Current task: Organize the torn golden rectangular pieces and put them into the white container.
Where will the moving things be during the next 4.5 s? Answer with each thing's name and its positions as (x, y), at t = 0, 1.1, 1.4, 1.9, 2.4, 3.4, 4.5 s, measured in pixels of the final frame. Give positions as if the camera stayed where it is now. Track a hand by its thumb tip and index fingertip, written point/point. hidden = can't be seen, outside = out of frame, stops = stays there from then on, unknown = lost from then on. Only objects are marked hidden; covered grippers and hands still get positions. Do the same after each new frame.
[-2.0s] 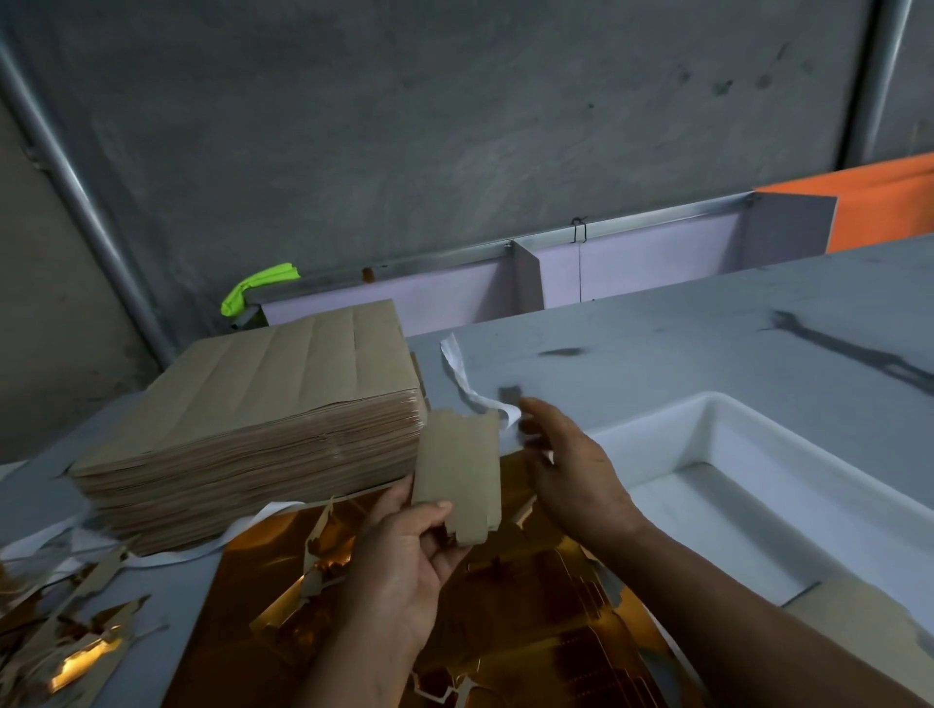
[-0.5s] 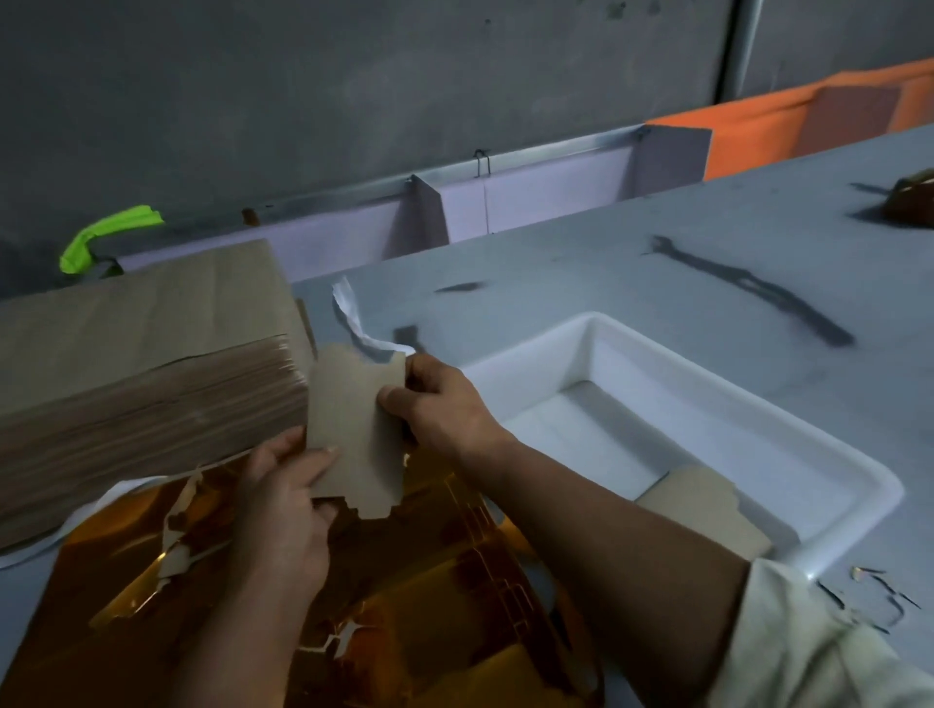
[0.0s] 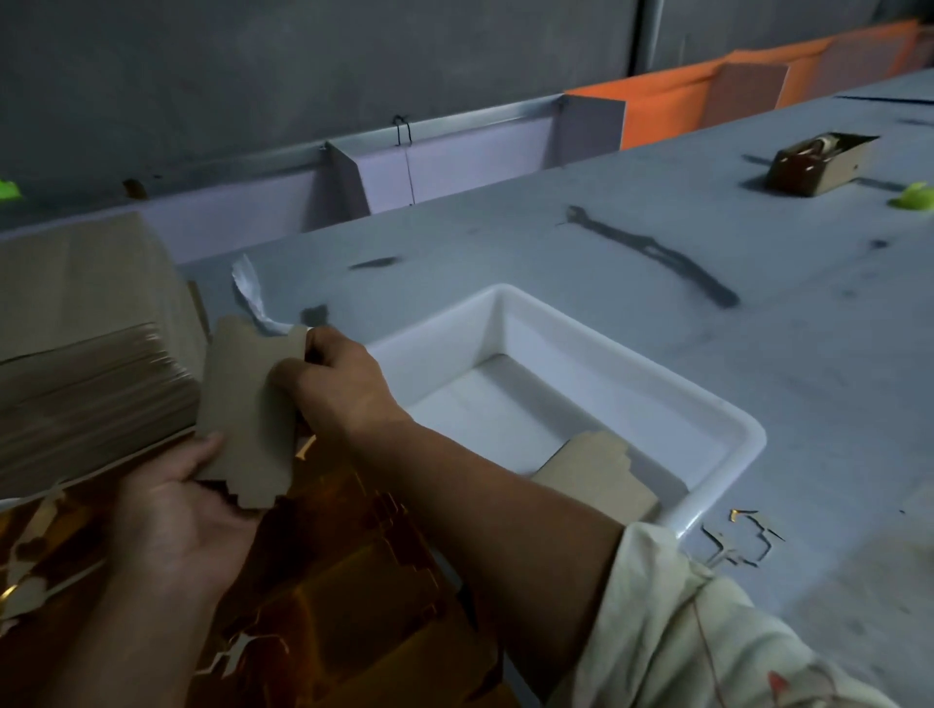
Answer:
small stack of brown-backed die-cut pieces: (252, 412) (249, 471) (271, 478) (391, 458) (549, 522) (593, 549) (495, 571)
bunch of golden offcut strips: (29, 584) (29, 584) (29, 584) (29, 584) (29, 584) (29, 584) (119, 563)
left hand: (234, 429)/(245, 411) (203, 408)/(219, 380) (245, 435)/(248, 397) (347, 442)/(337, 413) (454, 522)/(467, 507) (625, 663)/(546, 543) (381, 536)/(359, 545)
right hand: (282, 366)/(282, 355) (282, 383)/(284, 385) (296, 388)/(302, 392) (396, 382)/(370, 391) (515, 431)/(480, 453) (535, 483)/(493, 490) (296, 418)/(285, 430)

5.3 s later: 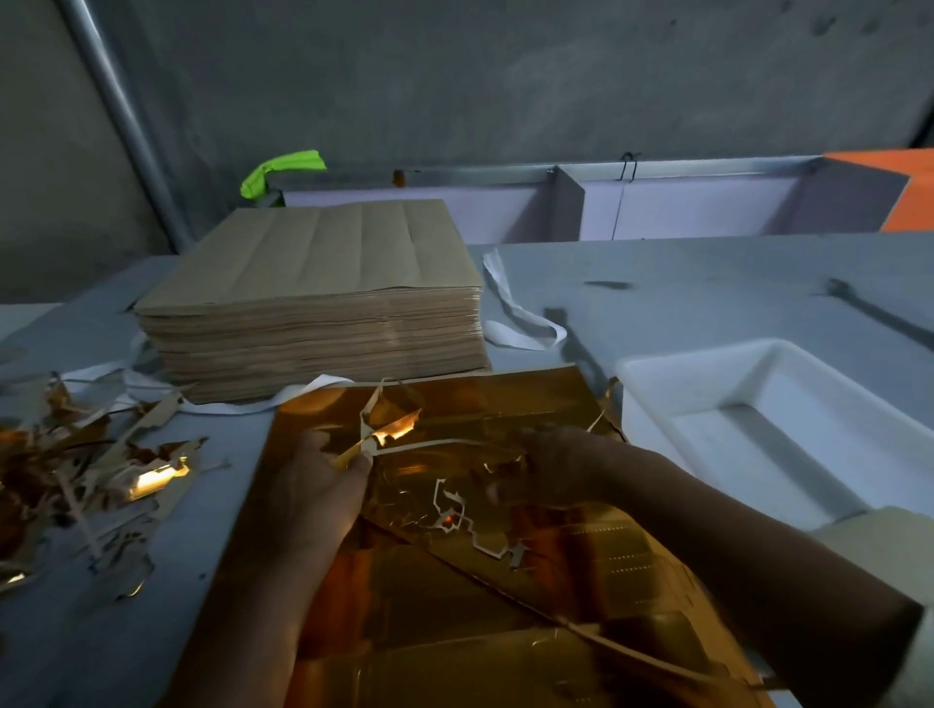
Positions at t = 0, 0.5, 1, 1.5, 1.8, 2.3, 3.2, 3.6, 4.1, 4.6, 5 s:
bunch of golden offcut strips: (416, 474) (421, 473) (460, 449) (433, 420) (408, 394) (370, 392) (385, 391) (393, 414) (483, 462) (412, 435) (417, 454)
left hand: (367, 450)/(334, 433) (404, 413)/(404, 399) (495, 487)/(491, 441) (426, 410)/(430, 417) (394, 367)/(407, 368) (353, 357)/(373, 344) (373, 339)/(392, 345) (398, 369)/(407, 369) (519, 481)/(524, 458) (427, 424)/(440, 421) (429, 436)/(441, 431)
right hand: (483, 493)/(493, 436) (484, 534)/(461, 467) (491, 441)/(475, 421) (524, 423)/(516, 373) (560, 430)/(544, 393) (608, 418)/(599, 413) (462, 473)/(458, 452) (460, 508)/(451, 483) (503, 415)/(499, 399) (524, 374)/(520, 352) (555, 382)/(543, 408)

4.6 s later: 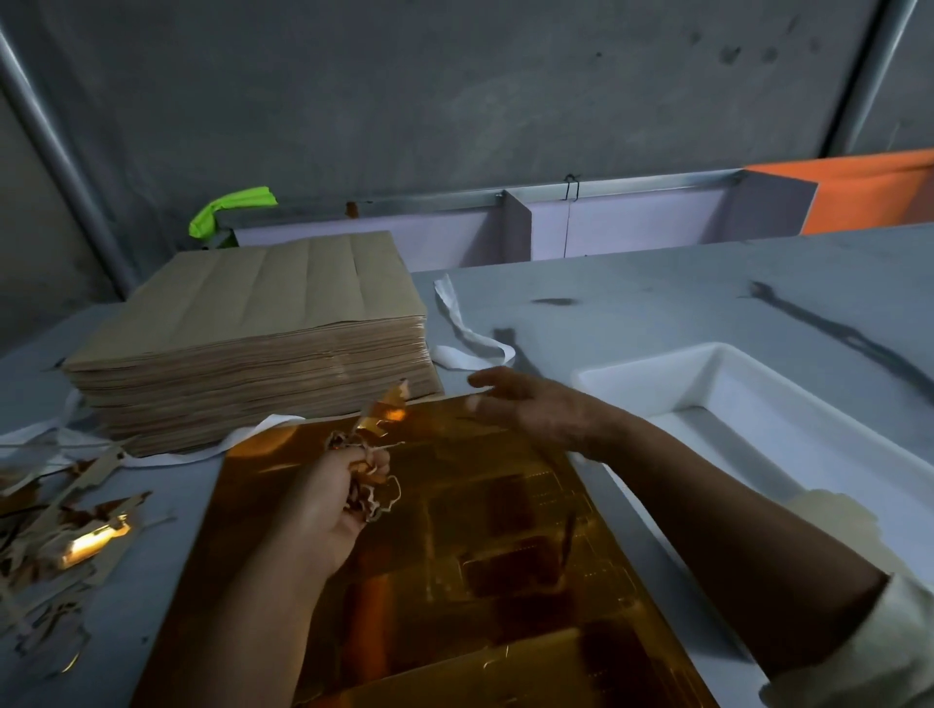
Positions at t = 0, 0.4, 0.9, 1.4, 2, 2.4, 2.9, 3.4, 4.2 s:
bunch of golden offcut strips: (369, 467) (375, 483) (442, 491) (489, 492) (460, 453) (453, 447) (467, 455) (467, 440) (480, 454)
left hand: (372, 457)/(385, 452) (376, 467)/(389, 462) (451, 473)/(461, 470) (511, 476)/(513, 470) (462, 425)/(468, 424) (450, 417)/(463, 410) (465, 418)/(475, 417) (450, 414)/(467, 406) (493, 441)/(504, 442)
right hand: (458, 399)/(458, 378) (492, 403)/(486, 429) (503, 440)/(494, 456) (502, 457)/(491, 464) (482, 440)/(486, 471) (500, 491)/(480, 476) (503, 463)/(502, 472) (487, 497)/(505, 503) (499, 454)/(481, 432)

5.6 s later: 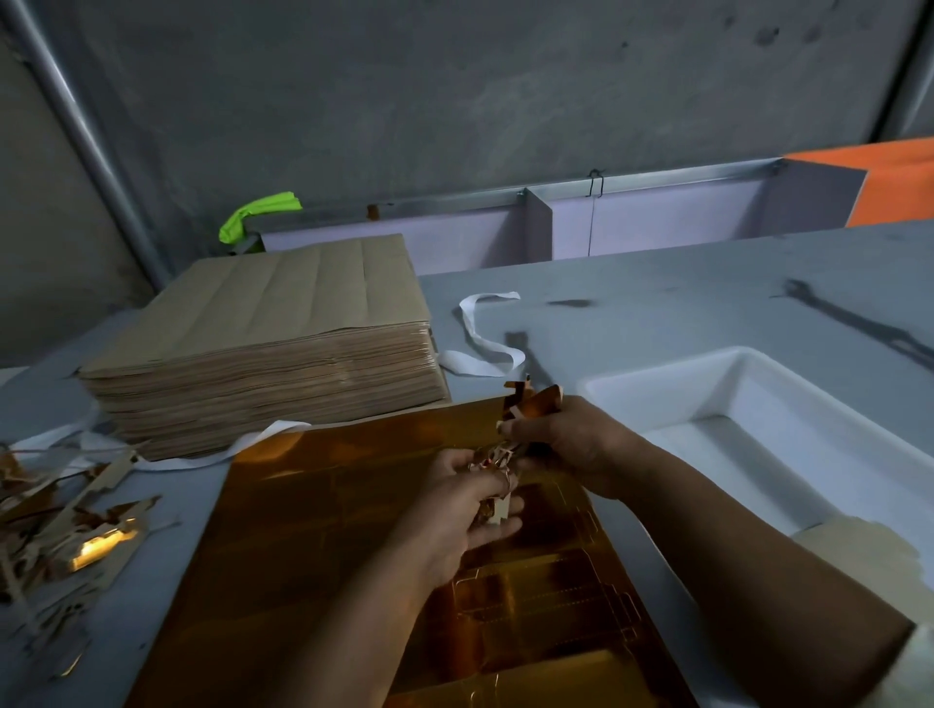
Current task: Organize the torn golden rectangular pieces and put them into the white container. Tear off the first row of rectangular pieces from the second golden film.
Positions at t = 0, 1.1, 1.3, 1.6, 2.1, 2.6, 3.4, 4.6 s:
bunch of golden offcut strips: (504, 460) (236, 467) (117, 476) (81, 500) (83, 499) (50, 507) (91, 500) (91, 500)
left hand: (515, 479)/(493, 452) (193, 501)/(183, 488) (87, 509)/(65, 495) (81, 520)/(84, 506) (149, 534)/(144, 514) (102, 563)/(102, 547) (295, 518)/(297, 493) (368, 512)/(361, 489)
right hand: (497, 430)/(503, 427) (385, 496)/(404, 445) (372, 527)/(392, 498) (374, 525)/(396, 494) (374, 525)/(396, 494) (376, 523)/(398, 494) (378, 524)/(402, 499) (417, 508)/(421, 503)

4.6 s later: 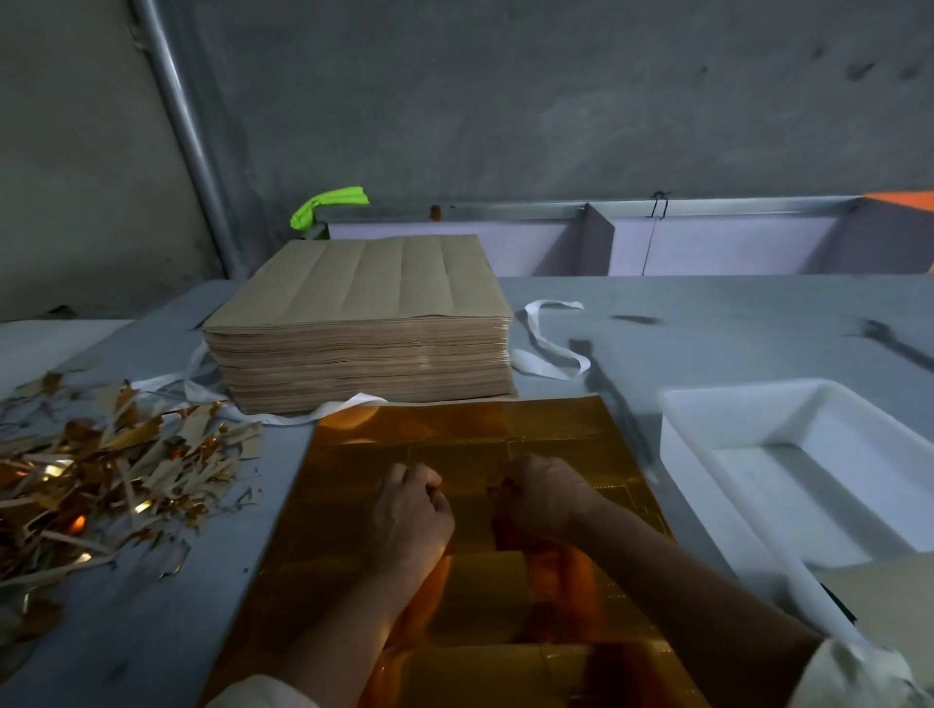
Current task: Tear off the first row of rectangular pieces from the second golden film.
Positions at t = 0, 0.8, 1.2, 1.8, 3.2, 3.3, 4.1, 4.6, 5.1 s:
large golden die-cut film sheet: (467, 555) (467, 555) (467, 555) (467, 555) (467, 555) (468, 546) (472, 542) (473, 539) (474, 535)
right hand: (494, 488)/(494, 484) (592, 460)/(583, 434) (592, 464)/(591, 435) (592, 463)/(594, 437) (595, 464)/(596, 438) (598, 464)/(597, 436) (615, 430)/(607, 395) (605, 425)/(611, 378) (588, 430)/(586, 422)

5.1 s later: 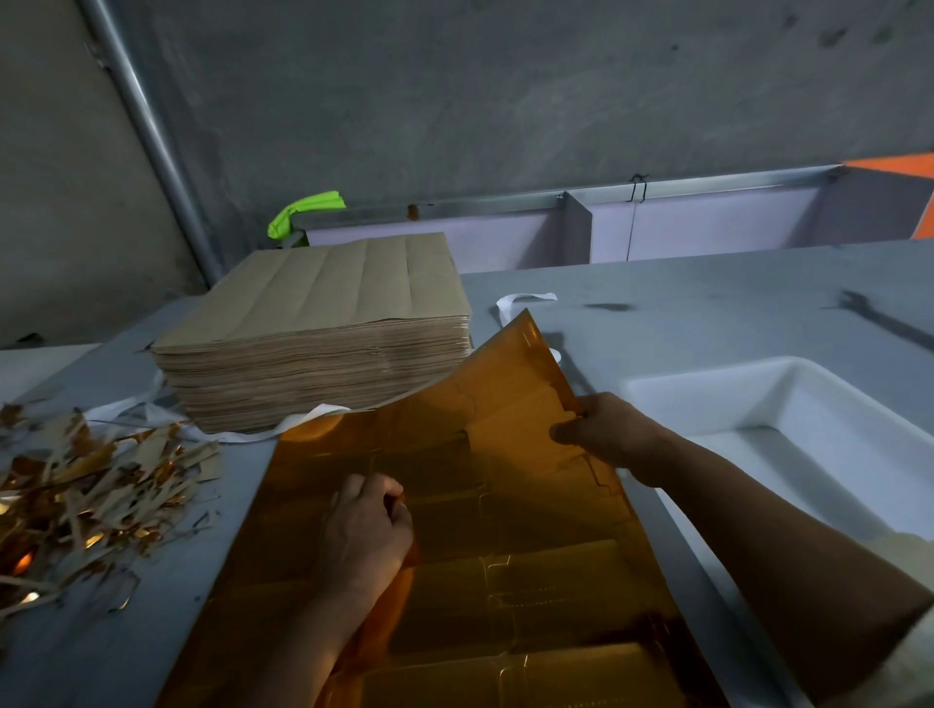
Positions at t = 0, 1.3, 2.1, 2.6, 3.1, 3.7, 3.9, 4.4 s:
left hand: (405, 495)/(399, 474) (401, 494)/(398, 475) (607, 467)/(637, 409) (579, 468)/(589, 461) (549, 431)/(562, 426) (485, 464)/(491, 419) (455, 466)/(449, 422) (470, 455)/(457, 414)
right hand: (546, 427)/(546, 419) (547, 398)/(547, 396) (576, 342)/(538, 386) (572, 347)/(540, 386) (565, 349)/(537, 398) (537, 400)/(533, 409) (546, 390)/(547, 401) (546, 406)/(547, 407)

